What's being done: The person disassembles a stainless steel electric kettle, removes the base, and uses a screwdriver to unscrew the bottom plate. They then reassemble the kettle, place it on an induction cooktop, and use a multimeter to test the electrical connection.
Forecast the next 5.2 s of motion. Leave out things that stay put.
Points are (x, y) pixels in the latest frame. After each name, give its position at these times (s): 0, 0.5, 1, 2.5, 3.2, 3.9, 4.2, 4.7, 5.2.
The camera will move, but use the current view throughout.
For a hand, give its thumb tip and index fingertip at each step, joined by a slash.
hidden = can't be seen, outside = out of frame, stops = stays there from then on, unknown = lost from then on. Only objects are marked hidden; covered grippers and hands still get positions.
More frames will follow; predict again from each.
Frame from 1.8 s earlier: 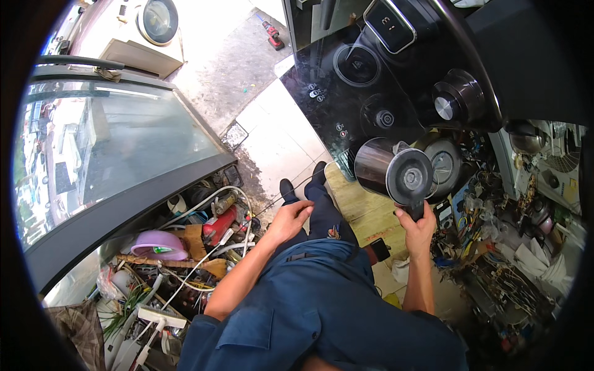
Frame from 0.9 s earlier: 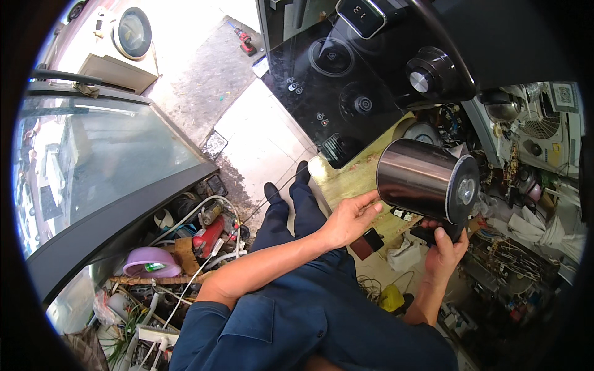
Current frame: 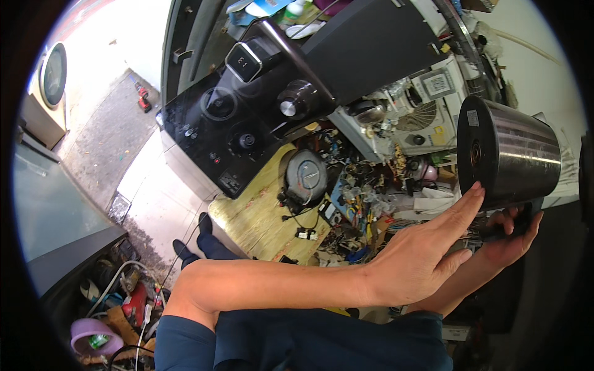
stainless steel electric kettle with black handle: (509, 155) (526, 159) (524, 158) hidden hidden hidden (484, 168) (335, 179) (253, 174)
left hand: (460, 257)/(479, 183) (489, 273)/(514, 189) (492, 273)/(513, 185) (474, 287)/(501, 189) (470, 288)/(497, 189) (459, 286)/(482, 200) (439, 277)/(453, 199) (310, 230)/(301, 204) (240, 214)/(232, 205)
right hand: (539, 215)/(525, 205) (555, 224)/(536, 211) (558, 222)/(540, 209) unknown

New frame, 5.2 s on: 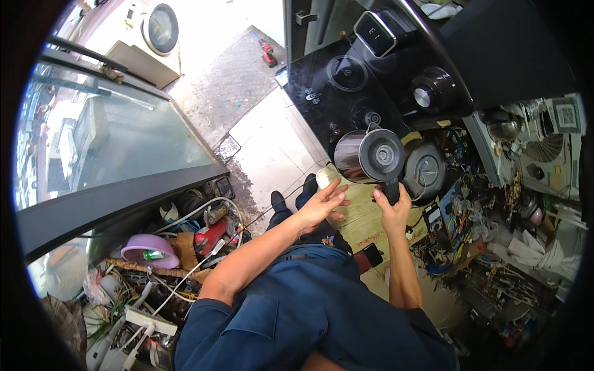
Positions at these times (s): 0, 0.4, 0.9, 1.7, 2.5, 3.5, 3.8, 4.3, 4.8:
stainless steel electric kettle with black handle: (369, 156) (333, 159) (229, 247) (198, 340) (167, 351) (160, 351) stops
left hand: (343, 193)/(340, 180) (262, 234)/(263, 221) (244, 289)/(241, 282) (173, 347)/(179, 345) (176, 342)/(174, 340) stops
right hand: (375, 192)/(381, 188) (350, 194)/(358, 183) (259, 251)/(252, 240) (206, 341)/(199, 332) (162, 352)/(158, 345) (160, 358)/(152, 349) (158, 352)/(148, 343) (159, 355)/(149, 350) (158, 354)/(150, 348)

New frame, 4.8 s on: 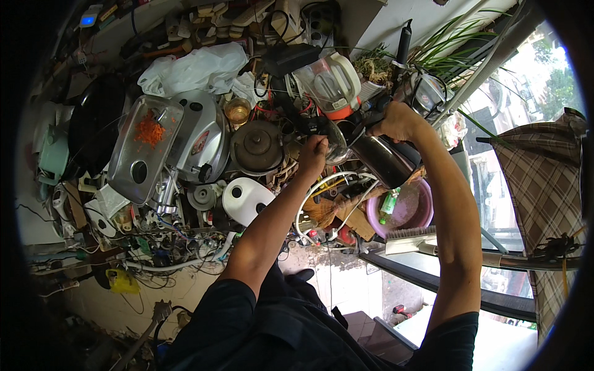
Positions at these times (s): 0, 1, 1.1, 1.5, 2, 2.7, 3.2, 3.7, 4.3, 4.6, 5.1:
stainless steel electric kettle with black handle: (381, 153) (380, 151) (380, 152) (379, 151) (380, 152) (390, 147) (385, 148) (383, 145) (384, 149) (393, 148) (407, 184)
left hand: (326, 140)/(327, 139) (327, 140)/(328, 139) (327, 140)/(329, 139) (327, 140)/(328, 139) (327, 139)/(328, 138) (326, 136)/(327, 134) (324, 136)/(322, 129) (327, 234)/(328, 226) (292, 267)/(294, 264) (289, 268)/(291, 265) (281, 275)/(282, 272)
right hand: (370, 134)/(386, 133) (363, 132)/(384, 132) (363, 132)/(382, 131) (363, 132)/(380, 131) (364, 133)/(377, 130) (376, 126)/(396, 122) (372, 129)/(391, 126) (372, 130)/(385, 127) (372, 130)/(389, 125) (384, 128)/(396, 116) (410, 170)/(421, 159)

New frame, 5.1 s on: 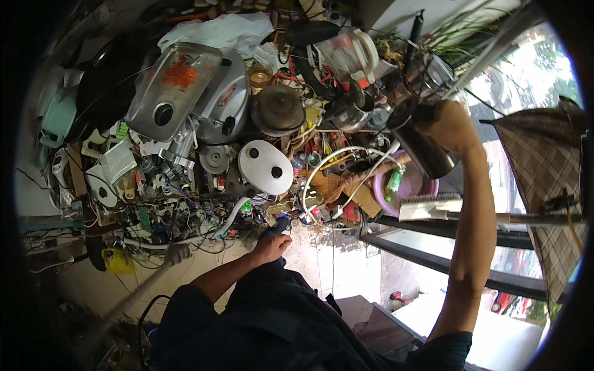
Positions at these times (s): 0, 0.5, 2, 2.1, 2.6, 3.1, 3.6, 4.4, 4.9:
stainless steel electric kettle with black handle: (420, 141) (361, 262) (246, 328) (247, 329) (261, 311) (264, 309) (246, 323) (260, 347) (267, 333)
smartphone in maroon flip case: hidden hidden (258, 338) (258, 338) (258, 338) (256, 330) (285, 333) (293, 336) (293, 336)
left hand: (289, 244)/(290, 241) (285, 270)/(286, 264) (239, 329)/(233, 322) (240, 332)/(234, 324) (252, 309)/(246, 301) (255, 306)/(250, 304) (238, 321)/(236, 323) (249, 328)/(246, 334) (252, 325)/(249, 330)
right hand: (423, 127)/(432, 120) (363, 257)/(375, 252) (223, 322)/(235, 329) (222, 322)/(235, 329) (229, 325)/(241, 329) (243, 332)/(250, 327) (271, 336)/(278, 336) (268, 364)/(272, 357) (254, 367)/(261, 366)

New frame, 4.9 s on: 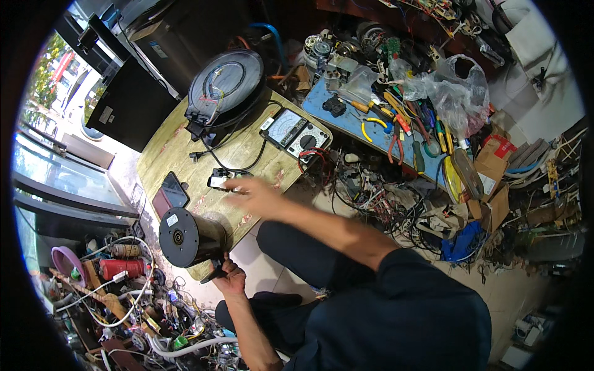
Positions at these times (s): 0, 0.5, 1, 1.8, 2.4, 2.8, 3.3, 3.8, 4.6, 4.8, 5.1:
black and yellow screwdriver: hidden (389, 100) (311, 87) (155, 221) (147, 231) (139, 236) (143, 232) (145, 237) (141, 239) (148, 236) (147, 231)
left hand: (208, 263)/(223, 254) (196, 265)/(218, 262) (169, 252)/(162, 238) (179, 250)/(166, 231) stops
right hand: (228, 195)/(224, 182) (392, 109)/(395, 98) (335, 74)/(328, 43) (150, 212)/(123, 188) (151, 226)/(121, 210) (145, 241)/(126, 224) (139, 230)/(131, 220) (141, 241)/(133, 222) (142, 238)/(130, 227) (146, 232)/(134, 222) (144, 227)/(132, 220)

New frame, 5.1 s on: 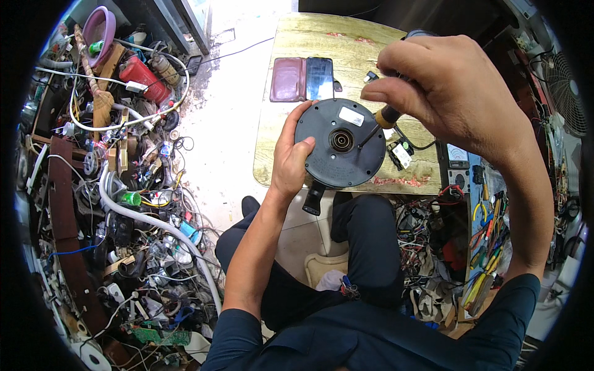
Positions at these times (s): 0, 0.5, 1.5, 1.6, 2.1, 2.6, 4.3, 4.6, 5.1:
black and yellow screwdriver: (390, 113) (385, 112) (379, 110) (377, 106) (384, 112) (375, 106) (367, 78) (360, 79) (360, 79)
left hand: (307, 143)/(309, 105) (305, 144)/(307, 105) (305, 143)/(307, 105) (305, 144)/(308, 105) (307, 143)/(311, 105) (306, 144)/(308, 106) (316, 122)/(315, 116) (316, 122)/(315, 122) (317, 122)/(316, 122)
right hand: (390, 104)/(388, 77) (390, 110)/(384, 82) (384, 114)/(375, 74) (390, 105)/(375, 74) (394, 98)/(377, 68) (389, 95)/(368, 74) (375, 71)/(360, 31) (366, 71)/(349, 32) (363, 72)/(348, 33)

